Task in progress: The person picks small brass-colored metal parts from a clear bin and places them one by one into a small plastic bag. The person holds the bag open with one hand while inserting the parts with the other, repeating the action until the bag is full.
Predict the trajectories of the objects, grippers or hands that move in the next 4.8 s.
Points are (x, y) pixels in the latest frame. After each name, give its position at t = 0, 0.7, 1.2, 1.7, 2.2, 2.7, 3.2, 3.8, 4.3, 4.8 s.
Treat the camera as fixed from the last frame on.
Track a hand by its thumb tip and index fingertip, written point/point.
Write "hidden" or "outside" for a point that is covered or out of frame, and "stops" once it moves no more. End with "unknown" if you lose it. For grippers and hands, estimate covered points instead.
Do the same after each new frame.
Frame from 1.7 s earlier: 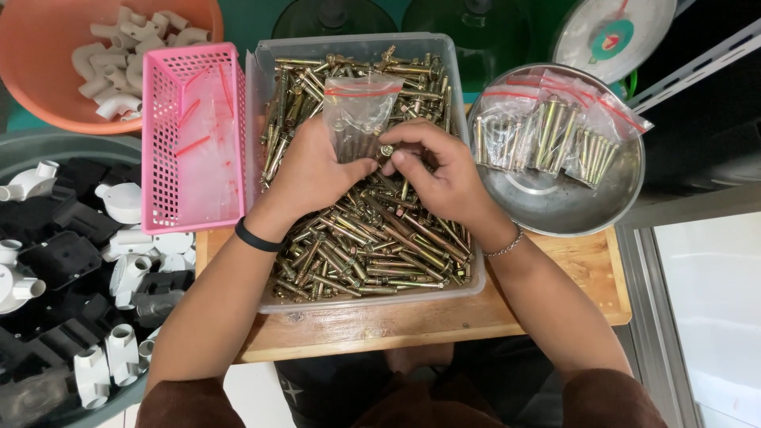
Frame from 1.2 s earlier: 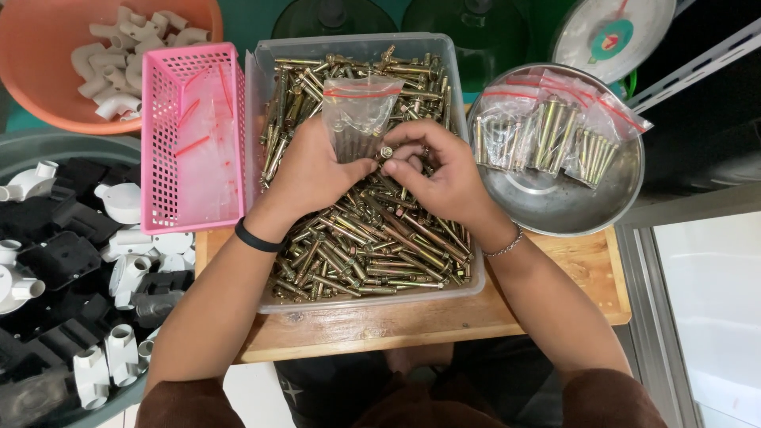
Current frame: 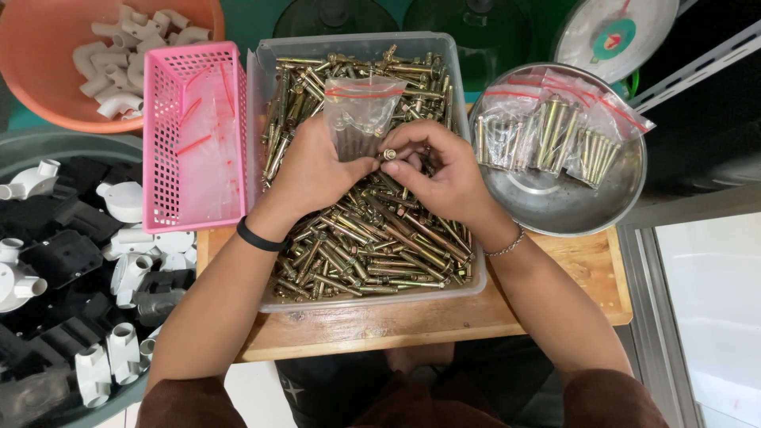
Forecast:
brass-colored anchor bolt: (388, 156) (390, 151) (389, 152) (391, 150) (392, 149) (391, 148) (395, 142) (404, 143) stops
left hand: (374, 159)/(374, 124) (371, 160)/(371, 125) (370, 159)/(369, 126) (370, 161)/(369, 129) (372, 162)/(371, 132) (370, 164)/(370, 137) (374, 169)/(370, 133) (371, 127)/(392, 133) (380, 143)/(390, 135) (372, 131)/(385, 124)
right hand: (385, 165)/(388, 146) (391, 157)/(387, 129) (390, 155)/(382, 140) (389, 159)/(387, 135) (389, 159)/(387, 134) (389, 158)/(387, 135) (386, 156)/(388, 145) (396, 145)/(392, 134) (394, 142)/(387, 136) (402, 137)/(393, 137)

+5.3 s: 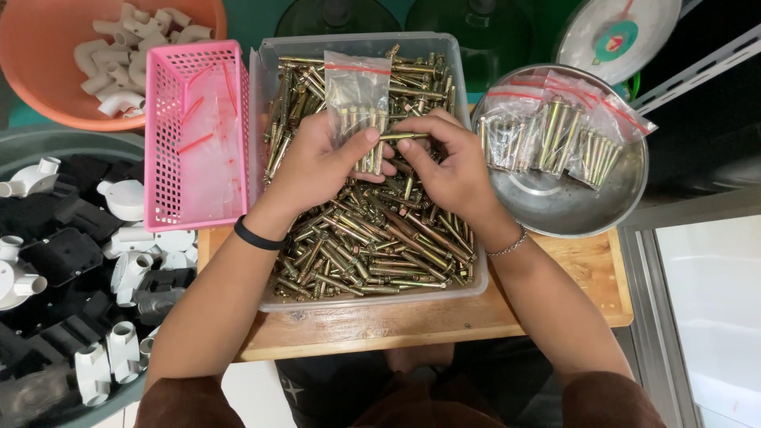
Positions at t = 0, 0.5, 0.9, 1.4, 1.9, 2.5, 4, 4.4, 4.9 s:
right hand: (402, 140)/(394, 127) (405, 134)/(396, 131) (405, 138)/(399, 127) (399, 141)/(393, 132) (400, 141)/(402, 133) (405, 151)/(413, 141) (406, 134)/(392, 123) (413, 130)/(400, 127) (404, 136)/(398, 127)

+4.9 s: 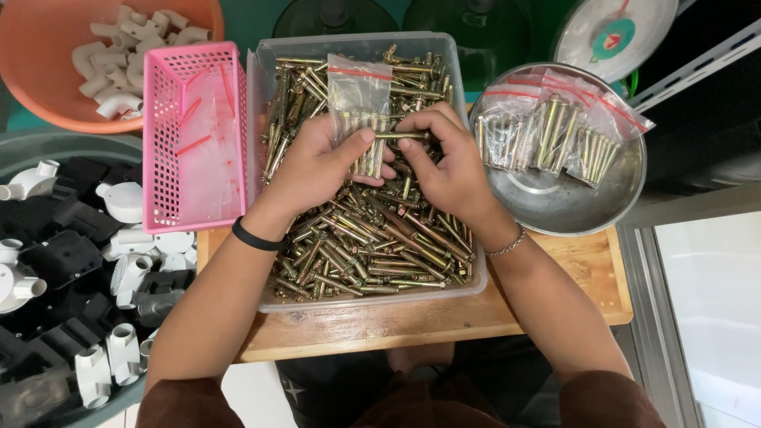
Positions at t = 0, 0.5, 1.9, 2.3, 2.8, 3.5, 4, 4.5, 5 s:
small clear zip bag of bolts: (360, 119) (359, 118) (360, 120) (362, 120) (362, 120) (364, 122) (361, 121) (362, 123) (383, 147)
brass-colored anchor bolt: (401, 136) (398, 137) (398, 141) (397, 141) (404, 148) (397, 145) (394, 142) (403, 136) (437, 114)
left hand: (370, 132)/(389, 138) (369, 135)/(386, 134) (372, 139)/(389, 134) (374, 137)/(392, 132) (375, 138)/(392, 135) (374, 136)/(391, 137) (358, 118)/(387, 133) (357, 116)/(386, 134) (375, 137)/(400, 155)
right hand: (402, 136)/(396, 126) (407, 134)/(394, 131) (398, 139)/(395, 132) (395, 145)/(397, 135) (394, 146)/(401, 141) (396, 148)/(401, 144) (395, 148)/(395, 139) (400, 144)/(396, 130) (442, 113)/(435, 101)

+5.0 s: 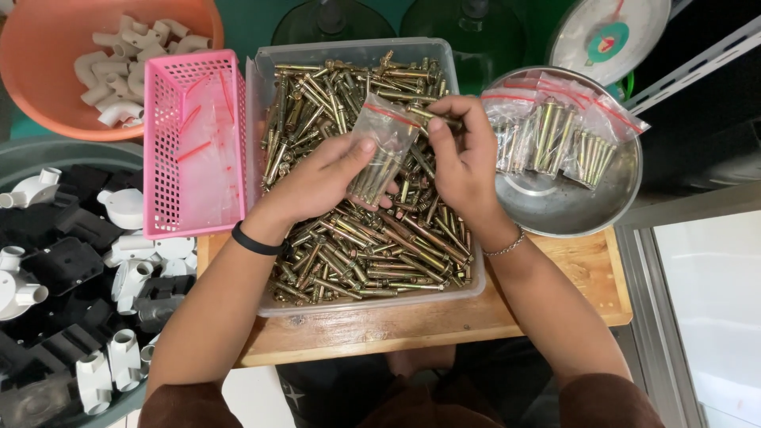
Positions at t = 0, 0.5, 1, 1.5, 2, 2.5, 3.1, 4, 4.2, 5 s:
small clear zip bag of bolts: (380, 151) (382, 159) (383, 166) (381, 171) (380, 168) (383, 154) (389, 159) (384, 161) (382, 165) (378, 171)
brass-colored anchor bolt: (433, 118) (418, 126) (401, 133) (383, 136) hidden hidden hidden hidden hidden hidden
left hand: (372, 141)/(397, 159) (376, 147)/(402, 165) (371, 138)/(405, 171) (378, 149)/(411, 165) (381, 181)/(406, 179) (378, 177)/(401, 151) (388, 156)/(414, 147) (383, 161)/(397, 164) (380, 138)/(402, 157) (369, 125)/(392, 154)
right hand: (438, 117)/(431, 105) (429, 122)/(438, 98) (417, 128)/(425, 105) (388, 152)/(385, 121) (398, 140)/(398, 131) (412, 133)/(407, 125) (420, 131)/(413, 124) (421, 125)/(415, 119) (417, 126)/(412, 124) (411, 135)/(403, 136)

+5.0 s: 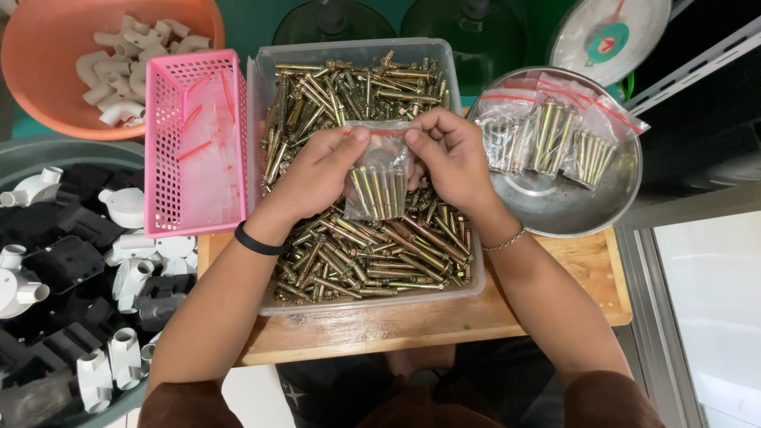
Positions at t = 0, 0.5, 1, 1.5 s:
left hand: (369, 124)/(392, 153) (370, 130)/(391, 162) (376, 137)/(383, 179) (371, 135)/(380, 181)
right hand: (411, 134)/(403, 135) (406, 138)/(400, 138) (394, 140)/(391, 139) (386, 141)/(385, 140)

